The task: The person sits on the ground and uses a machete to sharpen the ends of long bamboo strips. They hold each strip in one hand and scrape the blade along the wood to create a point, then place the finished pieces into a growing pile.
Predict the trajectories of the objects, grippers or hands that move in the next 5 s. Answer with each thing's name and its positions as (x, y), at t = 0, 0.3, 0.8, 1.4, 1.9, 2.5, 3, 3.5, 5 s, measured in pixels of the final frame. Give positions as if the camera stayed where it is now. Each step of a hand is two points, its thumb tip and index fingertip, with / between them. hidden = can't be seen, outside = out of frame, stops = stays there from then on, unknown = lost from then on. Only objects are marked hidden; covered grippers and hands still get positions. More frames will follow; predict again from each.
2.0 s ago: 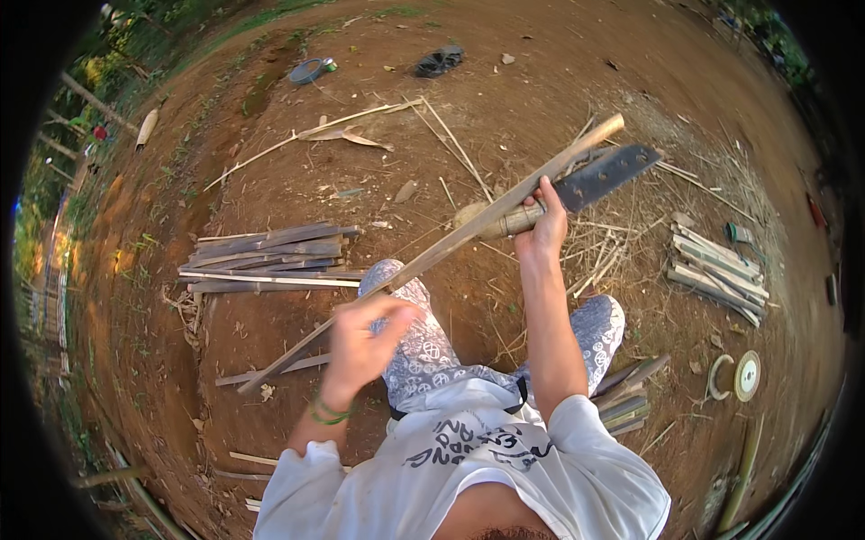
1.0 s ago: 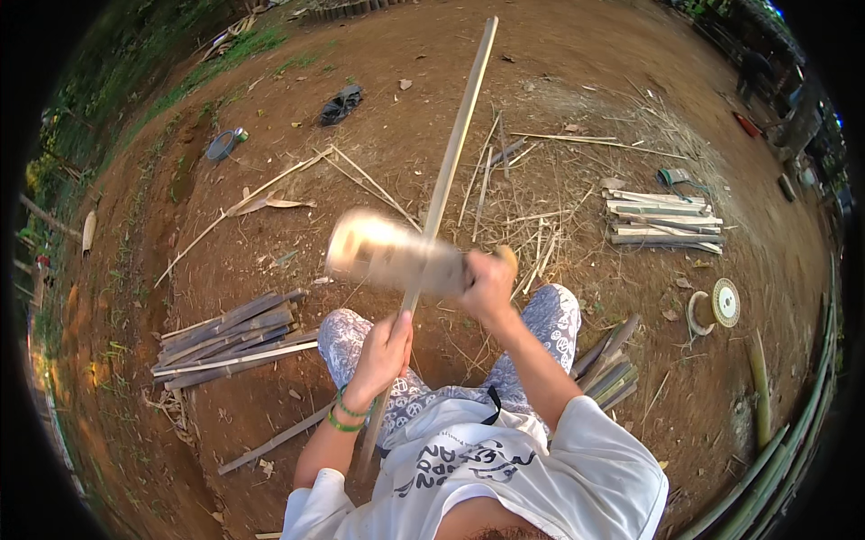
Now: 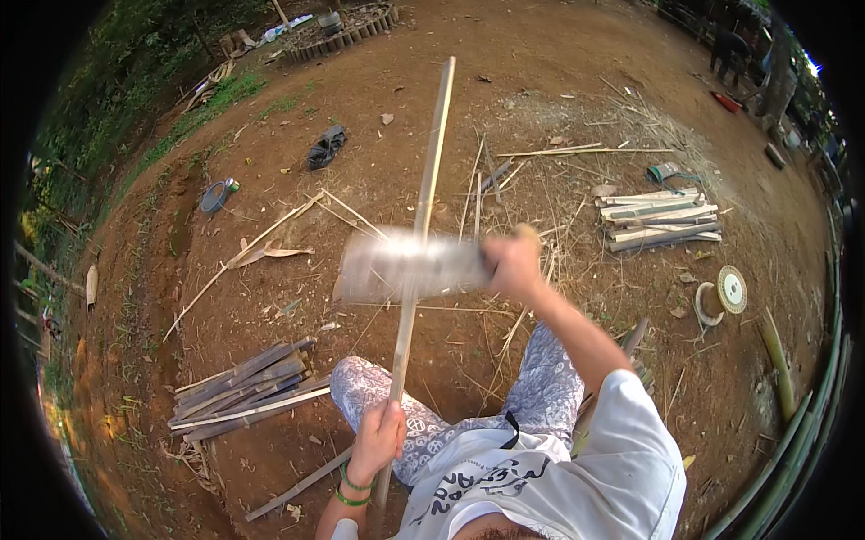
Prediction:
machete with perforated blade: (432, 266) (492, 166) (445, 253) (457, 258) (468, 251) (437, 281) (454, 261) (502, 217) (468, 334)
long pale bamboo strip: (414, 270) (440, 288) (420, 284) (433, 292) (416, 286) (395, 301) (416, 293) (345, 306) hidden
left hand: (394, 403)/(402, 429) (394, 414)/(404, 447) (395, 392)/(399, 421) (393, 453)/(388, 456) (400, 388)/(400, 405) (393, 416)/(394, 433) (400, 450)/(394, 464) (362, 442)/(362, 448) (347, 442)/(351, 464)
right hand: (483, 261)/(495, 257) (516, 205)/(520, 209) (494, 276)/(496, 271) (510, 250)/(511, 248) (490, 287)/(492, 286) (487, 274)/(494, 276) (508, 258)/(507, 253) (500, 243)/(509, 251) (480, 362)/(491, 346)

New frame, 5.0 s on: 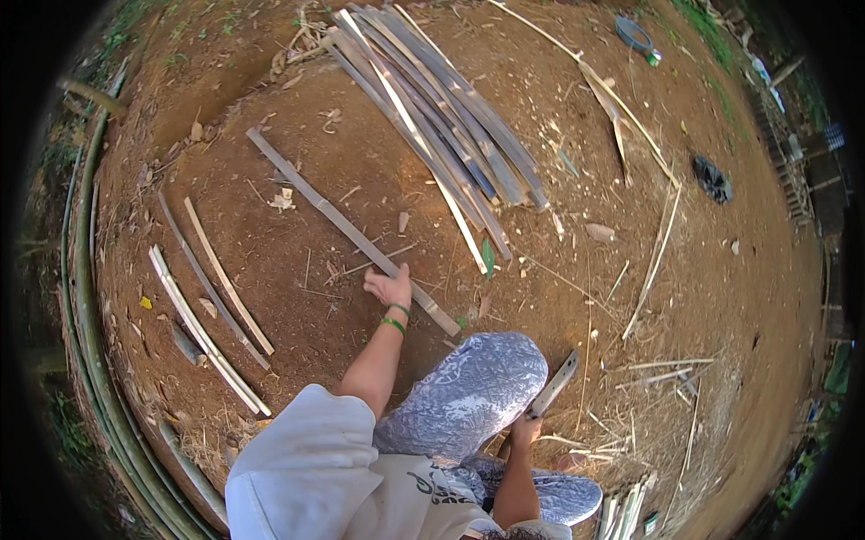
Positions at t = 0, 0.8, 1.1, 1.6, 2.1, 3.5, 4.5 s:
machete with perforated blade: (549, 391) (546, 388) (542, 387) (551, 380) (621, 412) (613, 495) (642, 493)
weathered mottled bamboo strip: (351, 231) (364, 222) (374, 224) (396, 162) (725, 364) outside hidden
left hand: (404, 264)/(372, 269) (432, 262)/(412, 267) (416, 235)/(406, 246) (419, 179)/(416, 198) (641, 309)/(625, 321) (541, 496)/(567, 511) (604, 505)/(631, 494)
right hand: (519, 409)/(534, 415) (510, 405)/(526, 411) (510, 406)/(524, 411) (527, 386)/(526, 397) (583, 417)/(582, 427) (573, 493)/(572, 492) (589, 496)/(591, 491)

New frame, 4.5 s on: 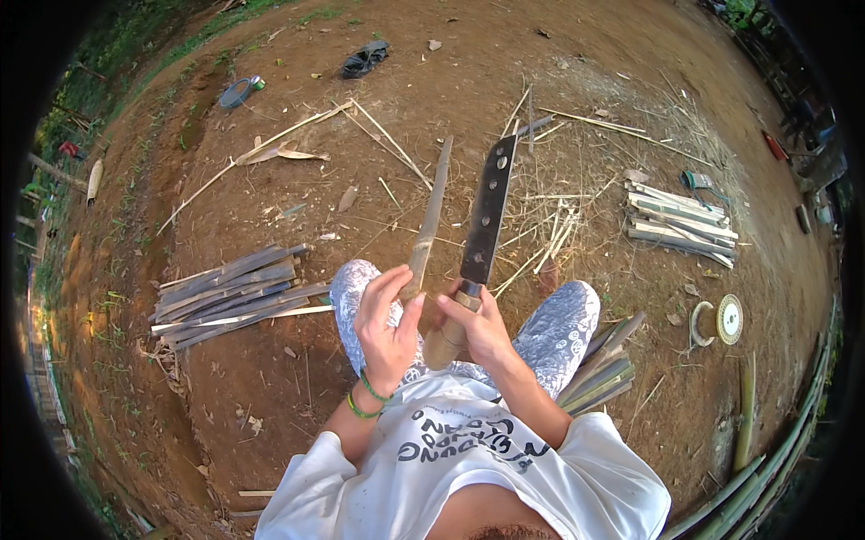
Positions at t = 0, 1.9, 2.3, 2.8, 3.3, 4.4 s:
machete with perforated blade: (482, 236) (437, 251) (491, 229) (520, 239) (530, 263) (457, 198)
weathered mottled bamboo strip: (428, 229) (481, 208) (503, 194) (495, 220) hidden (482, 182)
left hand: (418, 296)/(404, 273) (451, 254)/(452, 233) (485, 246)/(495, 232) (563, 306)/(583, 188) (748, 217)/(780, 123) (453, 217)/(453, 192)
right hand: (440, 299)/(451, 292) (494, 356)/(518, 338) (531, 336)/(542, 334) (543, 332)/(549, 327) (542, 322)/(549, 315) (503, 285)/(516, 285)

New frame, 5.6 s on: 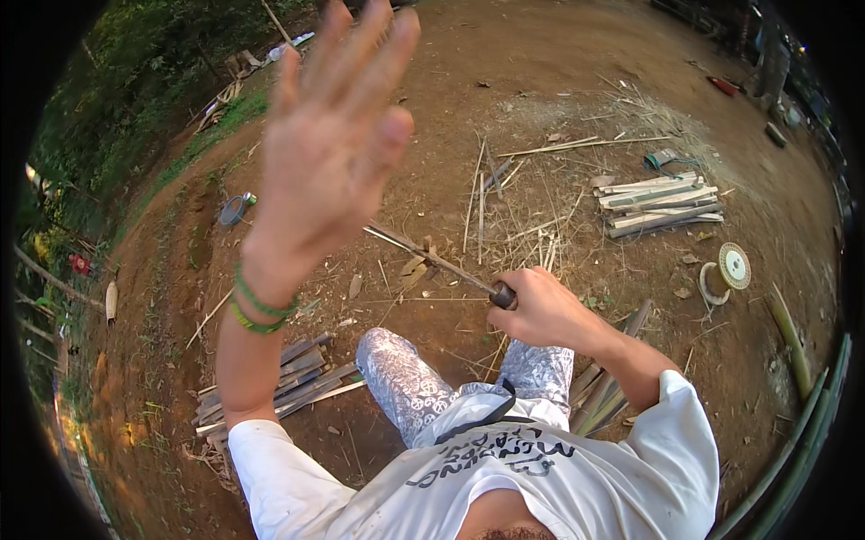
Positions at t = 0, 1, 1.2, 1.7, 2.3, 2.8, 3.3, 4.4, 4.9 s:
machete with perforated blade: (439, 263) (387, 276) (405, 264) (404, 274) (401, 260) (420, 262) (441, 277) (456, 305) (443, 285)
weathered mottled bamboo strip: (418, 263) (370, 279) (369, 282) (352, 267) (352, 231) (346, 214) (340, 227) (317, 227) (344, 205)
left hand: (413, 119)/(416, 24) (271, 295)/(322, 296) (277, 287)/(323, 299) (175, 247)/(259, 257) (172, 193)/(243, 210) (184, 143)/(237, 162) (188, 136)/(198, 164) (163, 158)/(188, 182) (200, 174)/(241, 144)
right hand: (499, 313)/(513, 310) (440, 314)/(450, 313) (446, 295)/(453, 294) (441, 312)/(451, 314) (429, 302)/(435, 306) (436, 297)/(444, 303) (456, 300)/(461, 305) (451, 321)/(455, 331) (444, 325)/(451, 333)

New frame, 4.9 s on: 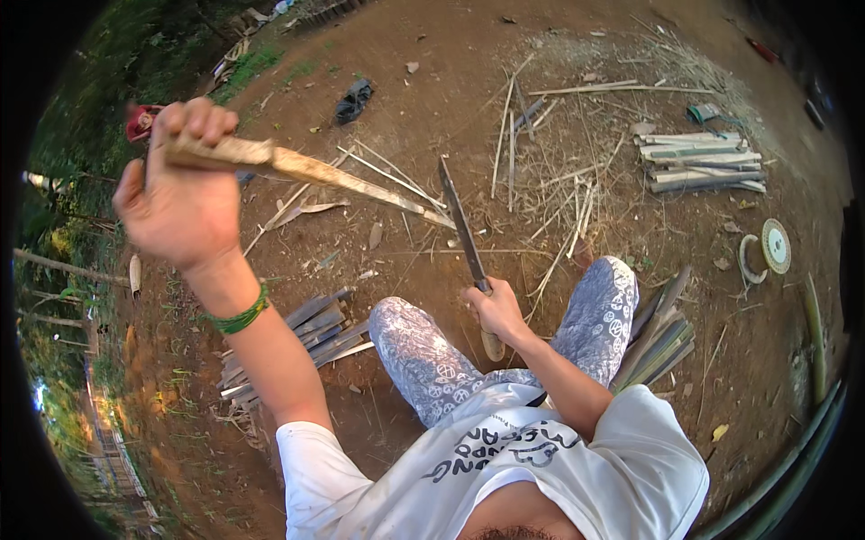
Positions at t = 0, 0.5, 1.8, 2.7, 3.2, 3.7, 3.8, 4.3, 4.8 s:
machete with perforated blade: (468, 246) (455, 177) (406, 101) (417, 219) (369, 222) (375, 243) (450, 234) (473, 247) (473, 256)
weathered mottled bamboo strip: (324, 173) (323, 175) (391, 185) (375, 199) (340, 210) (332, 224) (328, 216) (308, 221) (328, 198)
left hand: (129, 175)/(172, 122) (231, 107)/(214, 83) (376, 106)/(312, 89) (263, 168)/(213, 164) (206, 214)/(172, 203) (180, 245)/(163, 229) (187, 229)/(166, 217) (80, 226)/(101, 185) (134, 151)/(146, 137)
right hand: (468, 292)/(476, 301) (449, 281)/(465, 294) (433, 248)/(462, 265) (448, 300)/(459, 300) (420, 302)/(431, 301) (423, 303)/(430, 298) (462, 276)/(468, 279) (486, 287)/(494, 294) (482, 291)/(486, 290)

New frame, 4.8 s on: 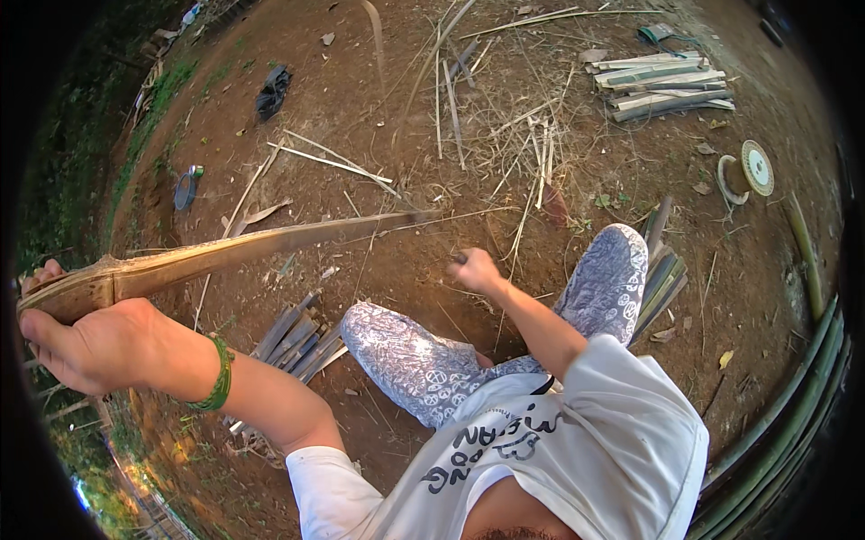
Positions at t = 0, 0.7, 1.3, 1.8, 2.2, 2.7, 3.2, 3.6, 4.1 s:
machete with perforated blade: (435, 232) (476, 240) (366, 255) (293, 300) (252, 329) (397, 252) (398, 251) (442, 257) (360, 282)
weathered mottled bamboo strip: (236, 250) (238, 237) (238, 299) (248, 330) (255, 344) (256, 344) (253, 327) (261, 334) (287, 340)
right hand: (454, 268)/(458, 265) (477, 258)/(479, 269) (411, 323)/(425, 322) (388, 381)/(395, 366) (390, 384)/(394, 366) (436, 317)/(444, 316) (444, 314)/(451, 310) (464, 294)/(468, 285) (422, 336)/(437, 329)

